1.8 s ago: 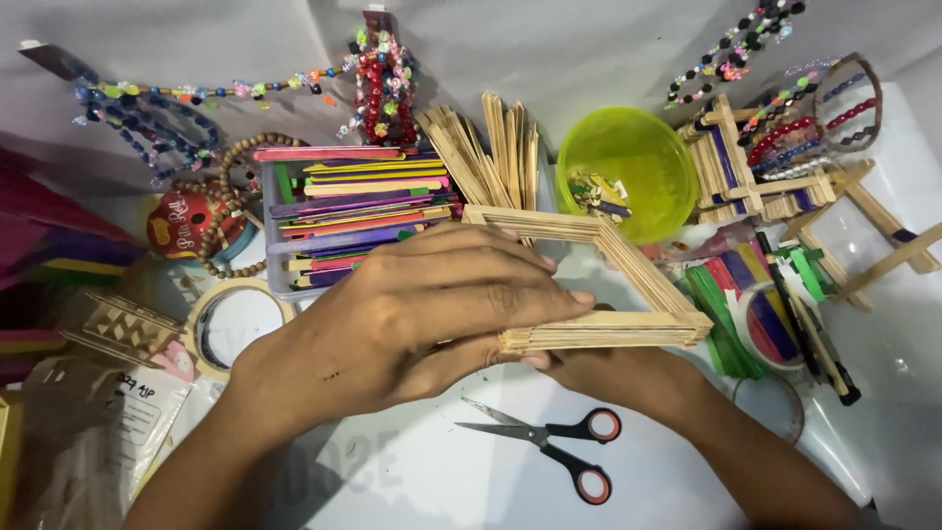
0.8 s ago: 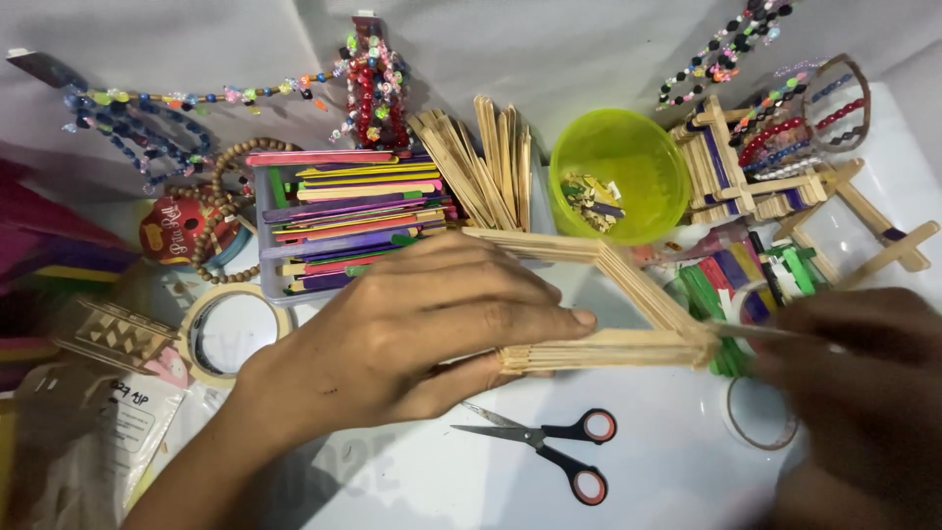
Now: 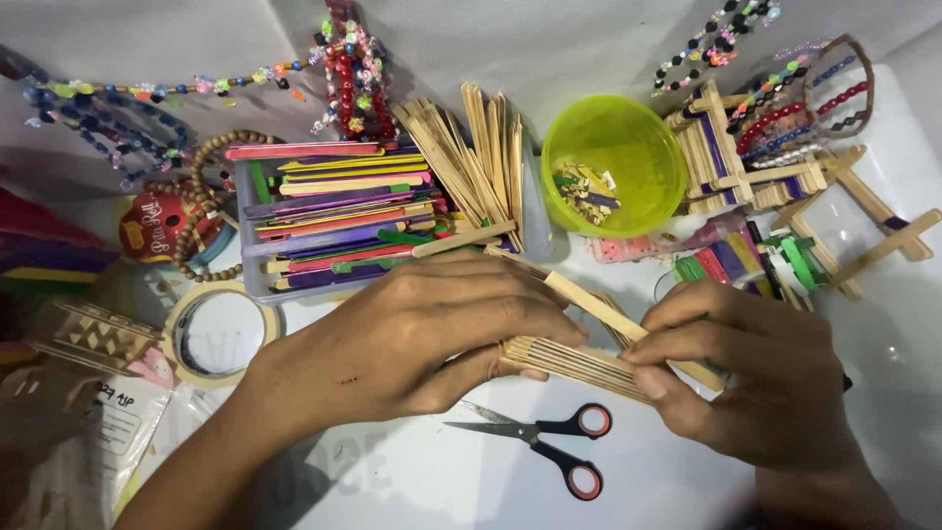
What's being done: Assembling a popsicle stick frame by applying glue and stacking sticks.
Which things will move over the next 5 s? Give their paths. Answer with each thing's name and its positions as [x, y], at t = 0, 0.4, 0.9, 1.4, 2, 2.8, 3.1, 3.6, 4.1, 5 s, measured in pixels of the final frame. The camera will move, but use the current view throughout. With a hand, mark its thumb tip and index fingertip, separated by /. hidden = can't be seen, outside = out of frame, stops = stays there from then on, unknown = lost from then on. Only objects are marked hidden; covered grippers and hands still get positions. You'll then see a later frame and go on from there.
diamond-shaped popsicle stick frame: [574, 333] [573, 332] [573, 330] [573, 328] [572, 327] [570, 327] [544, 331] [559, 309] [546, 353] [575, 353]
plain wooden popsicle stick: [633, 330] [632, 330] [633, 327] [633, 329] [632, 326] [632, 326] [658, 301] [612, 325] [593, 305] [609, 295]
left hand: [520, 364]/[577, 329] [523, 362]/[576, 329] [525, 359]/[577, 331] [520, 360]/[573, 331] [523, 355]/[573, 331] [528, 359]/[575, 332] [542, 363]/[570, 316] [557, 320]/[577, 271] [568, 328]/[574, 287] [553, 309]/[586, 271]
right hand: [633, 360]/[633, 354] [629, 362]/[629, 351] [622, 357]/[631, 350] [619, 364]/[630, 354] [610, 370]/[628, 348] [603, 366]/[624, 348] [647, 339]/[647, 328] [630, 321]/[642, 336] [623, 315]/[643, 315] [620, 301]/[650, 306]

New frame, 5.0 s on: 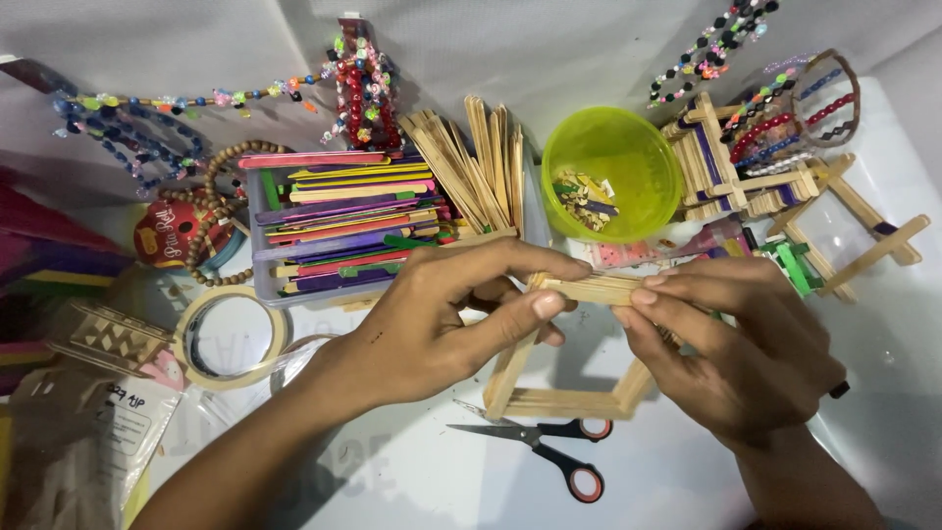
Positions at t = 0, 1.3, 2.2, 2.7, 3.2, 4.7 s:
diamond-shaped popsicle stick frame: [574, 350] [579, 324] [571, 307] [540, 284] [530, 283] [531, 342]
plain wooden popsicle stick: [606, 294] [599, 261] [601, 263] [580, 265] [580, 280] [564, 292]
left hand: [553, 307]/[584, 271] [503, 251]/[522, 232] [503, 257]/[529, 249] [507, 251]/[524, 197] [520, 273]/[532, 233] [535, 289]/[544, 271]
right hand: [618, 302]/[646, 306] [703, 290]/[715, 273] [690, 296]/[704, 276] [657, 315]/[676, 303] [636, 321]/[646, 315] [630, 323]/[630, 309]

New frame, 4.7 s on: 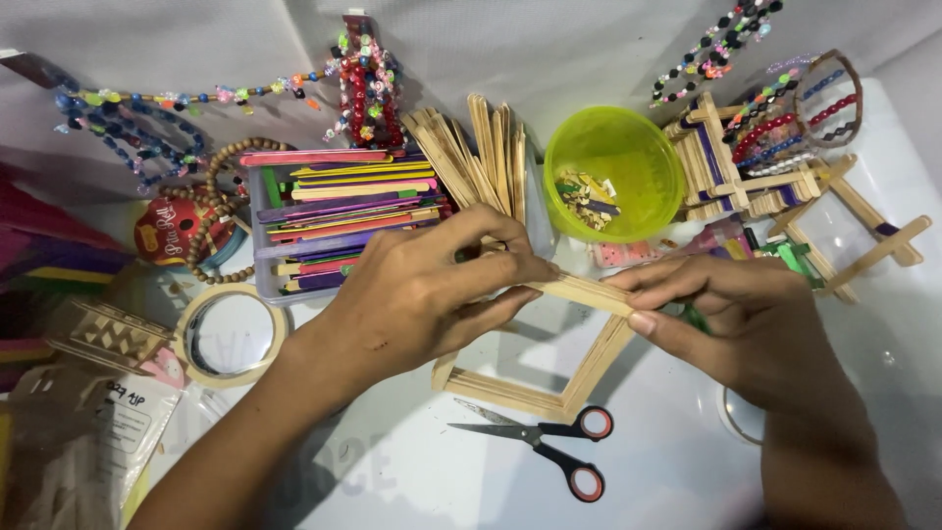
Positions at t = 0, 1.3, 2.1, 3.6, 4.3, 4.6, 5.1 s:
diamond-shaped popsicle stick frame: [533, 342] [511, 368] [524, 364] [553, 305] [548, 298] [543, 321] [543, 324]
plain wooden popsicle stick: [567, 291] hidden [553, 324] [598, 279] [596, 274] [591, 278] [587, 273]
left hand: [537, 288]/[547, 270] [546, 328]/[573, 310] [523, 303]/[541, 293] [527, 271]/[538, 240] [519, 266]/[522, 249] [508, 249]/[511, 227] [506, 248]/[510, 222]
right hand: [632, 323]/[632, 309] [593, 352]/[598, 337] [603, 346]/[602, 332] [667, 314]/[692, 303] [666, 311]/[681, 305] [673, 333]/[677, 306] [675, 322]/[681, 305]

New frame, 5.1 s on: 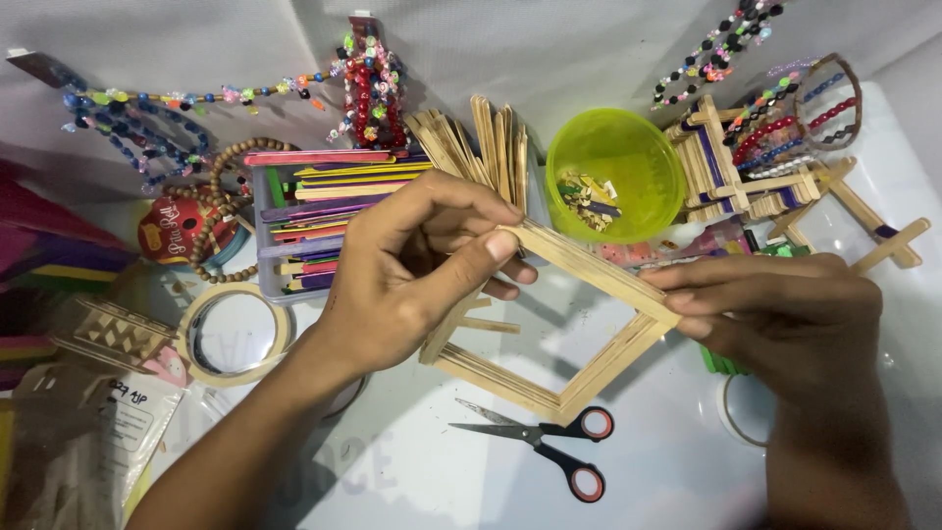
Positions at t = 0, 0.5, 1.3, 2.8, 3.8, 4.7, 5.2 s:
diamond-shaped popsicle stick frame: [545, 324] [557, 308] [560, 302] [551, 294] [549, 310] [553, 338] [558, 333]
left hand: [509, 248]/[512, 223] [527, 266]/[528, 251] [528, 268]/[541, 241] [533, 280]/[534, 213] [527, 276]/[527, 231] [521, 272]/[536, 269] [534, 260]/[544, 258]
right hand: [676, 323]/[682, 306] [674, 309]/[678, 304] [666, 304]/[679, 302] [636, 323]/[664, 294] [639, 317]/[629, 293] [637, 318]/[627, 288] [644, 317]/[638, 288]

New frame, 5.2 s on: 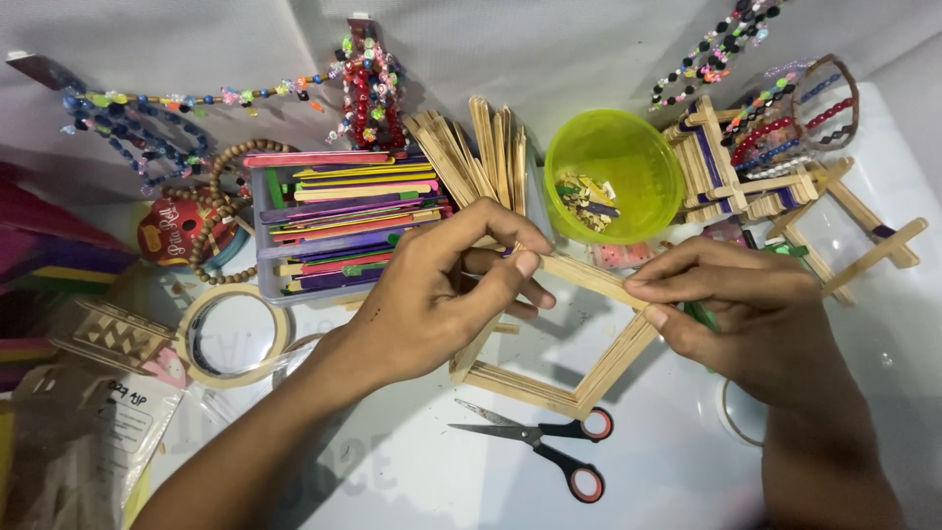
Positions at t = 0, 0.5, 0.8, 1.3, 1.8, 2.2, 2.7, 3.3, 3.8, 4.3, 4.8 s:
diamond-shaped popsicle stick frame: [556, 334] [553, 336] [553, 325] [555, 301] [555, 303] [554, 294] [533, 296] [530, 312] [550, 331] [561, 358] [538, 344]
plain wooden popsicle stick: [595, 281] [595, 284] [598, 285] [593, 268] [593, 268] [591, 269] [587, 306] [586, 341] [593, 360] [598, 363] [580, 348]
white glue bottle with thin nozzle: [715, 234] [715, 234] [715, 234] [715, 234] [715, 234] [715, 234] [715, 234] [713, 241] [771, 265] [778, 237] [795, 200]
left hand: [532, 261]/[542, 259] [530, 258]/[544, 259] [522, 258]/[536, 256] [520, 255]/[536, 213] [522, 258]/[532, 210] [524, 259]/[529, 217] [513, 296]/[527, 247] [512, 316]/[531, 269] [535, 328]/[557, 289] [529, 330]/[556, 296] [514, 306]/[544, 277]
right hand: [642, 317]/[636, 289] [643, 320]/[634, 270] [693, 310]/[676, 241] [672, 308]/[673, 290] [672, 310]/[676, 294] [665, 308]/[676, 300] [765, 303]/[766, 247] [664, 253]/[704, 269] [748, 283]/[741, 274] [757, 271]/[775, 216] [795, 240]/[776, 205]

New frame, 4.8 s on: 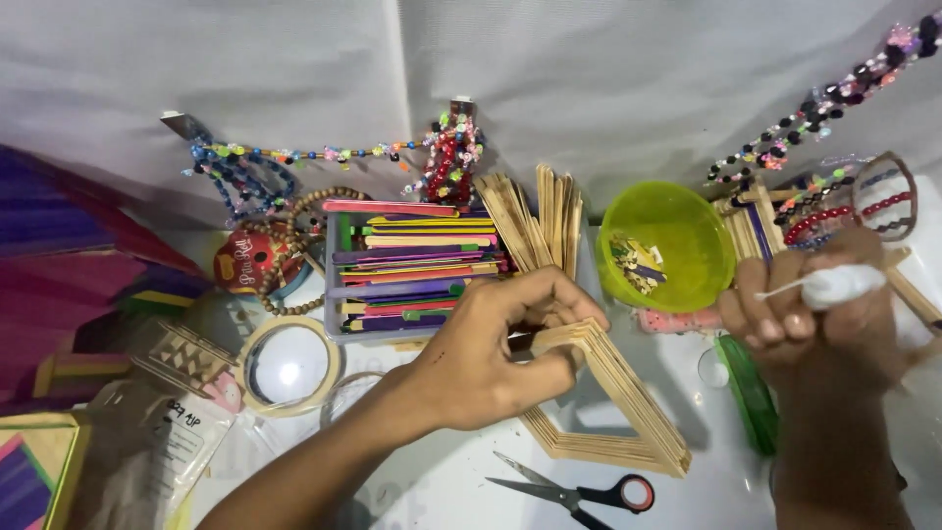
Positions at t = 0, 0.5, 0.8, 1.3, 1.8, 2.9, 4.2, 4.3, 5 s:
diamond-shaped popsicle stick frame: [589, 397] [570, 369] [569, 380] [576, 386] [584, 398] stops
plain wooden popsicle stick: [630, 405] [605, 377] [604, 388] [613, 393] [628, 401] stops
white glue bottle with thin nozzle: [842, 286] [808, 261] [796, 264] [812, 263] [821, 278] [839, 312] stops
left hand: [567, 359]/[596, 334] [545, 337]/[571, 314] [546, 340]/[574, 317] [551, 348]/[578, 325] [566, 357]/[590, 331] [569, 355]/[593, 335] stops
right hand: [836, 317]/[819, 285] [808, 280]/[790, 244] [803, 270]/[770, 255] [828, 269]/[776, 311] [831, 285]/[777, 274] [850, 327]/[804, 295] [852, 328]/[807, 299] [853, 329]/[802, 296] [853, 337]/[804, 302]

